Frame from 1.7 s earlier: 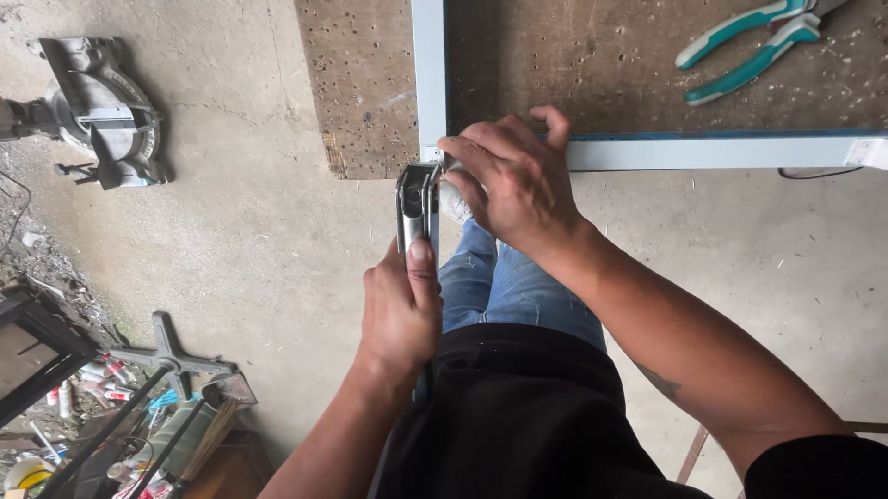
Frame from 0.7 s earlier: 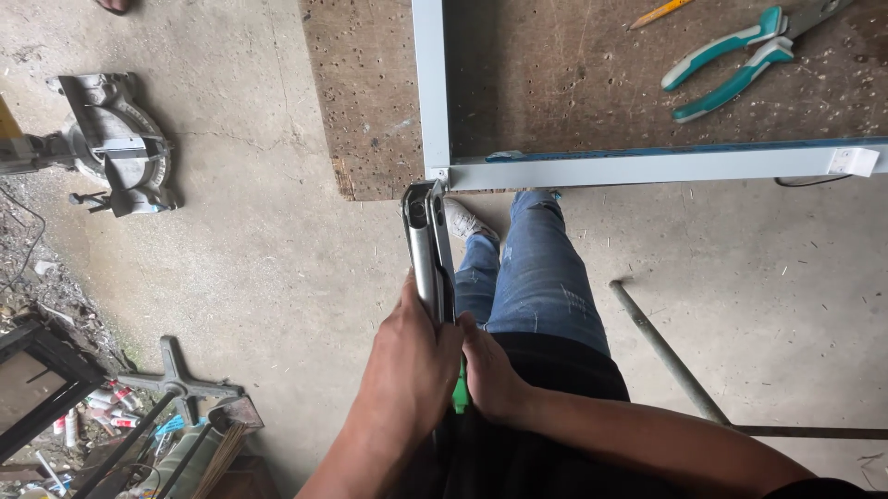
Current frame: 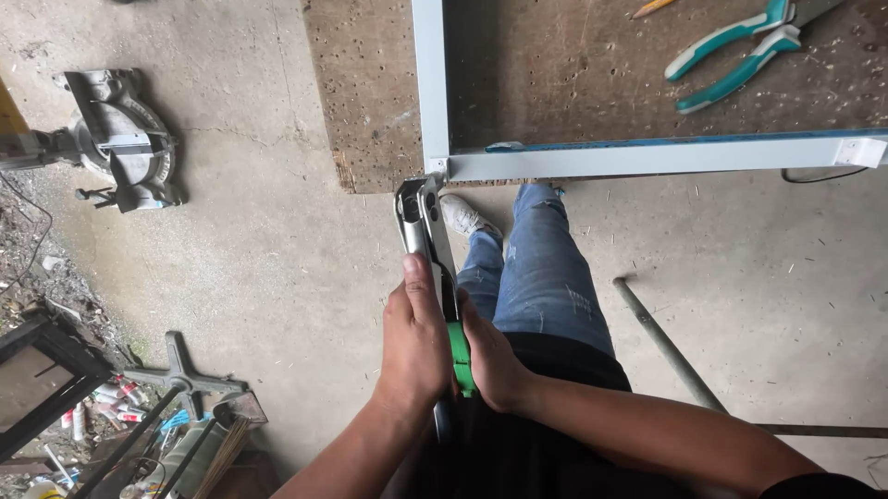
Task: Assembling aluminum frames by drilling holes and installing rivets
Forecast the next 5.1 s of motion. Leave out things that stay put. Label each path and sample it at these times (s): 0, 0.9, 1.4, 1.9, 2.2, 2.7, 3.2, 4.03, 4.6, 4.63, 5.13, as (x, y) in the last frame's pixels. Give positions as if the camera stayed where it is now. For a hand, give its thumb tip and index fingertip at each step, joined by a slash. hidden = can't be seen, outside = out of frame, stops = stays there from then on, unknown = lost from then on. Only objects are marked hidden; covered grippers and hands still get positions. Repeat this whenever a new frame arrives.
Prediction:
hand rivet gun with green grip: (437, 298) (439, 284) (435, 286) (445, 273) (437, 274) (324, 267) outside outside outside stops
left hand: (410, 257)/(442, 311) (418, 266)/(448, 291) (418, 262)/(457, 277) (413, 246)/(464, 274) (402, 255)/(463, 280) (377, 326)/(378, 295) (712, 39)/outside outside (335, 11)/outside (342, 17)/outside (399, 16)/outside
right hand: (466, 296)/(436, 333) (470, 307)/(445, 327) (470, 289)/(446, 333) (464, 277)/(428, 296) (468, 285)/(429, 306) (410, 331)/(414, 314) (765, 139)/(854, 21) outside outside outside outside

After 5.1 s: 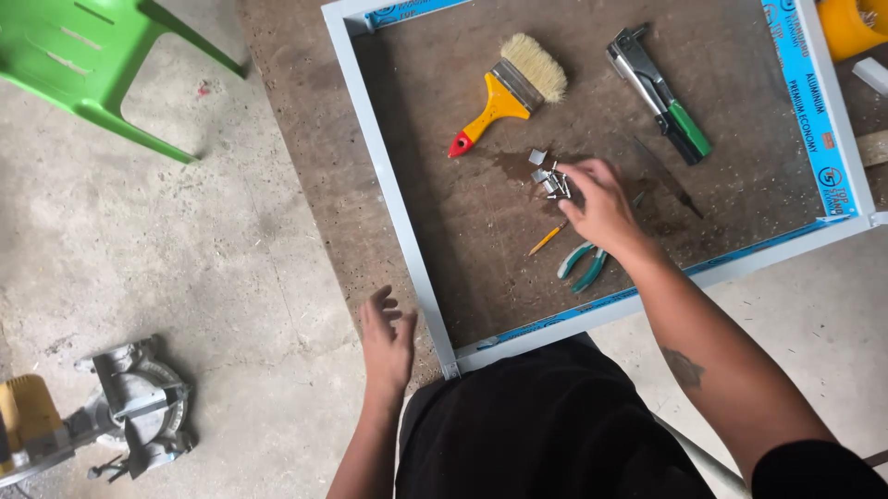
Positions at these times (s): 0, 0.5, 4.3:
left hand: (413, 307)/(391, 286) (420, 265)/(390, 247) (620, 32)/outside
right hand: (566, 201)/(559, 170) (793, 143)/(858, 115) unknown

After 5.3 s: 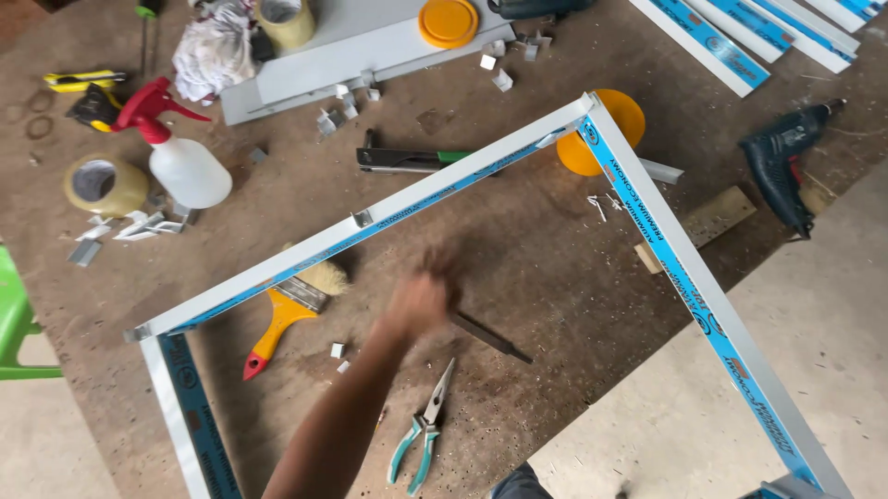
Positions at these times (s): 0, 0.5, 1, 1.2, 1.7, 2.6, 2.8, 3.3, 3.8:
rectangular aluminum frame with blue film: hidden (455, 406) (419, 436) (408, 392) (428, 422) (321, 352) (334, 345) hidden hidden
left hand: (457, 290)/(460, 271) outside outside outside unknown

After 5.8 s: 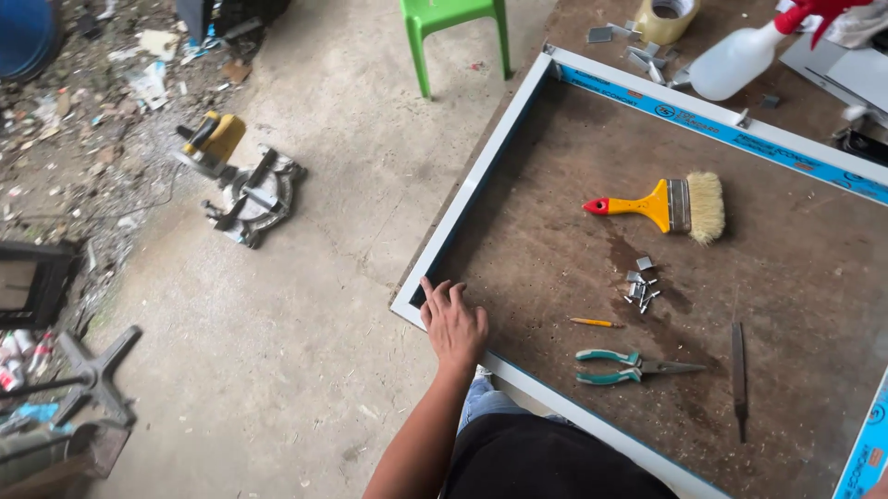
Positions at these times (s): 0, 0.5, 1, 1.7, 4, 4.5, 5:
rectangular aluminum frame with blue film: (666, 284) (641, 271) (673, 289) (636, 280) (678, 272) stops
left hand: (478, 313)/(464, 289) (494, 328)/(486, 323) (495, 332)/(484, 333) (493, 329)/(484, 331) (460, 332)/(448, 318) (718, 397)/(707, 391) (622, 376)/(618, 376)

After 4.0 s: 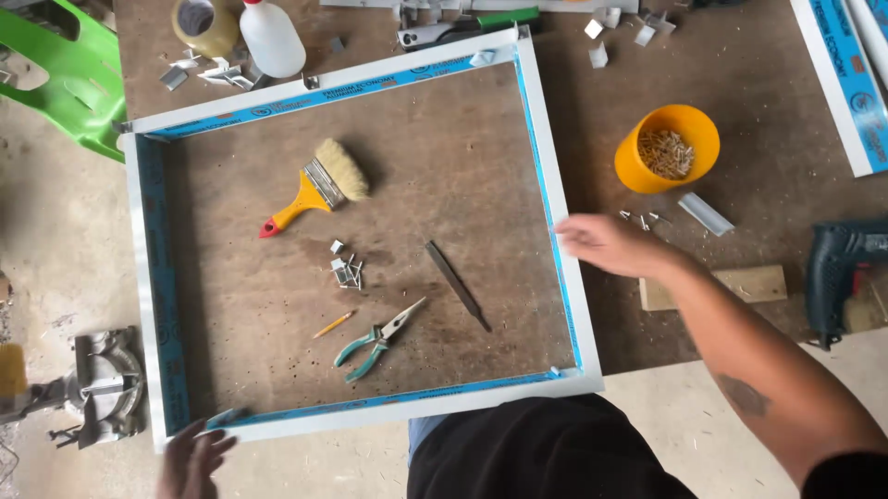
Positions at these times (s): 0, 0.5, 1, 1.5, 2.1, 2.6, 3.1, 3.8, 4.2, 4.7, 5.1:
small aluminum angle bracket: hidden hidden hidden hidden hidden hidden (339, 151) (600, 375) (603, 371) (597, 375) (664, 333)
left hand: (202, 436)/(202, 424) (419, 331)/(424, 324) (356, 365)/(367, 360) (338, 455)/(328, 440) (254, 310)/(248, 301) (247, 301)/(247, 290) (254, 305)/(247, 297) (524, 352)/(546, 343) (545, 382)/(561, 365) (521, 383)/(542, 369) (532, 354)/(549, 339)
right hand: (564, 247)/(553, 234) (709, 227)/(719, 203) (691, 114)/(684, 105) (393, 59)/(384, 52) (216, 31)/(212, 36) (253, 57)/(256, 49) (349, 154)/(364, 165) (607, 372)/(601, 368) (589, 405)/(596, 365) (598, 382)/(594, 368) (662, 346)/(664, 325)

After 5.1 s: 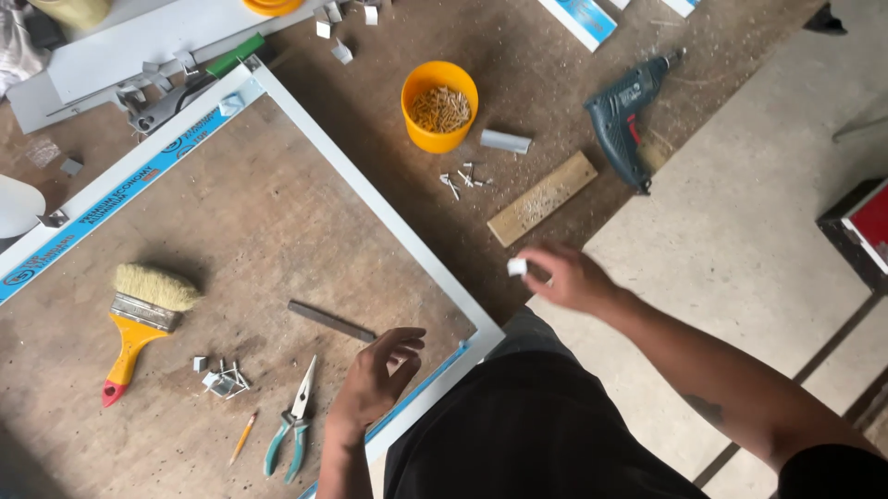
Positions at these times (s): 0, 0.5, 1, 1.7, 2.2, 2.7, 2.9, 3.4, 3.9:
teal-handled long-nose pliers: (294, 420) (294, 420) (294, 420) (307, 412) (338, 386) (535, 255) (535, 247) (558, 252) (559, 252)
small aluminum angle bracket: (518, 268) (546, 201) (540, 208) (543, 190) (529, 146) (523, 178) (515, 129) (556, 125) (549, 135)
small aluminum angle bracket: hidden hidden hidden hidden hidden (556, 250) (555, 257) (567, 271) (568, 272)
left hand: (417, 359)/(425, 335) (511, 222)/(510, 203) (387, 251)/(386, 229) (317, 406)/(314, 436) (364, 411)/(360, 373) (571, 314)/(573, 251) (563, 285)/(567, 245) (578, 300)/(589, 282) (577, 301)/(588, 287)
right hand: (526, 277)/(517, 259) (595, 169)/(603, 131) (539, 228)/(524, 206) (545, 203)/(538, 197) (532, 163)/(522, 149) (533, 180)/(524, 155) (514, 138)/(512, 114) (548, 145)/(536, 131) (546, 148)/(522, 131)

